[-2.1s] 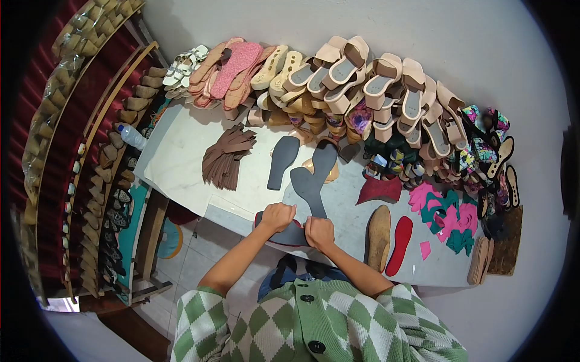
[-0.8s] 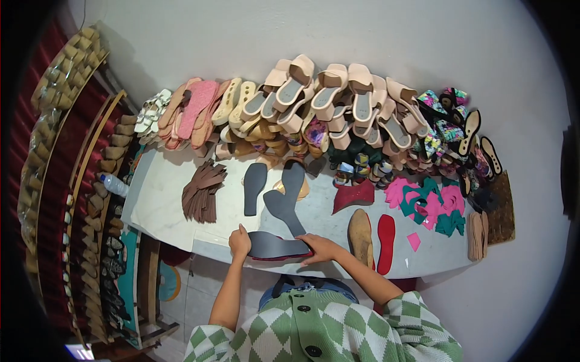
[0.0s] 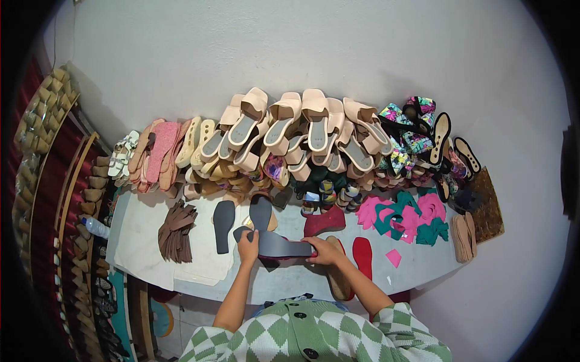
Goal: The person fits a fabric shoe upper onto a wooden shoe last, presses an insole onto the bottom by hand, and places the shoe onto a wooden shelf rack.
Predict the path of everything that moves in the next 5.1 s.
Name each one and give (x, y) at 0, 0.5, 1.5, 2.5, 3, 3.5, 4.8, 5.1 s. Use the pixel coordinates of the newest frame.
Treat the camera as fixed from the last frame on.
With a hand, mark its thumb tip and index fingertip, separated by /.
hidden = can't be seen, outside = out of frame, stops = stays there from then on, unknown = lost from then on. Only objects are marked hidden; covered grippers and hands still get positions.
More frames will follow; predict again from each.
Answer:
small patterned block heel: (311, 201) (311, 201) (311, 201) (311, 201) (309, 199) (319, 241) (311, 239) (312, 238)
right hand: (308, 260)/(304, 239) (305, 245)/(294, 227) (304, 244)/(302, 241) (317, 209)/(316, 206) (305, 204)/(313, 196) (321, 239)/(318, 237) (315, 233)/(313, 230) (314, 232)/(312, 229)

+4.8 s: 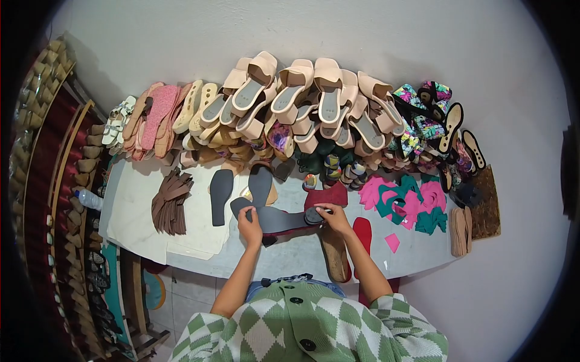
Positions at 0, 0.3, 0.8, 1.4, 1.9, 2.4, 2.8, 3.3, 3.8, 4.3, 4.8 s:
right hand: (317, 209)/(315, 207) (317, 209)/(314, 205) (313, 227)/(309, 206) (312, 226)/(310, 207) (306, 195)/(308, 206) (309, 195)/(311, 203) (314, 195)/(313, 199) (309, 197)/(311, 199) (311, 193)/(314, 199) (312, 192)/(315, 194) (314, 212)/(313, 203)

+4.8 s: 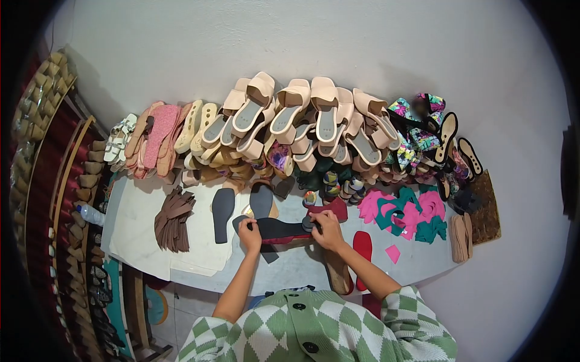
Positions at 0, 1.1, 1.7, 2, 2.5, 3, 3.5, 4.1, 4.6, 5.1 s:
red slide sandal with grey sole: (284, 233) (283, 227) (265, 261) stops
wooden shoe last: hidden (296, 239) (286, 268) stops
left hand: (253, 223)/(253, 222) (264, 234)/(262, 222) (258, 254)/(245, 257) (260, 261)/(247, 245) (271, 274)/(282, 255) (275, 273)/(282, 255) (273, 272)/(283, 253) (274, 274)/(282, 253) (273, 274)/(282, 254) (268, 269)/(268, 250)
right hand: (315, 228)/(314, 220) (311, 240)/(309, 214) (303, 269)/(301, 275) (302, 264)/(302, 277) (310, 262)/(304, 265) (301, 281)/(309, 264) (300, 276)/(308, 264) (300, 277)/(307, 263) (298, 277)/(307, 263) (308, 275)/(310, 259)

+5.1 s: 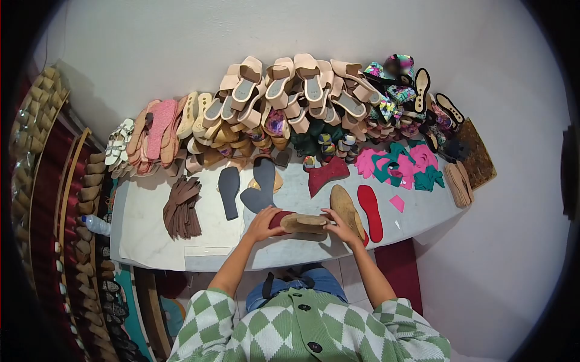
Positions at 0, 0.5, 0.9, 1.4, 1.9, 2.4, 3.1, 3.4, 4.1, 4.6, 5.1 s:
wooden shoe last: (301, 224) (294, 224) (295, 223) (294, 224) (294, 224) (306, 221) (297, 188) (298, 191) stops
left hand: (283, 229)/(279, 211) (271, 204)/(274, 202) (278, 206)/(281, 207) (276, 207)/(279, 207) (257, 222)/(255, 221) (258, 223)/(256, 222) (258, 223)/(256, 222) (258, 221)/(256, 217) (265, 208)/(267, 203) stops
right hand: (323, 227)/(321, 213) (304, 212)/(307, 213) (305, 213)/(308, 212) (303, 213)/(307, 212) (305, 232)/(295, 213) (326, 229)/(316, 212) (308, 200)/(307, 182) (314, 201)/(313, 192) (307, 214)/(308, 214) stops

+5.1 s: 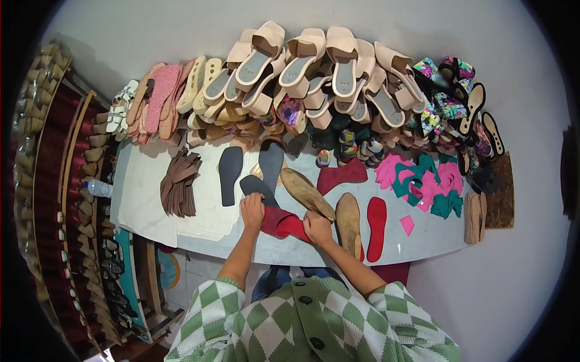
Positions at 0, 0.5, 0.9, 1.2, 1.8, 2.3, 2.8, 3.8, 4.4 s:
red slide sandal with grey sole: (285, 224) (288, 224) (288, 224) (288, 226) (225, 241) (148, 248) (104, 209) (63, 181) (64, 174)
left hand: (261, 201)/(263, 197) (259, 219)/(254, 213) (259, 218)/(253, 213) (258, 219)/(253, 215) (194, 245)/(196, 239) (129, 254)/(129, 252) (93, 219)/(93, 219) (58, 174)/(59, 173) (58, 169)/(59, 168)
right hand: (306, 219)/(308, 219) (311, 233)/(324, 230) (311, 231)/(315, 233) (317, 231)/(318, 232) (258, 238)/(260, 239) (173, 244)/(175, 246) (118, 201)/(122, 204) (59, 189)/(64, 190) (58, 177)/(63, 180)

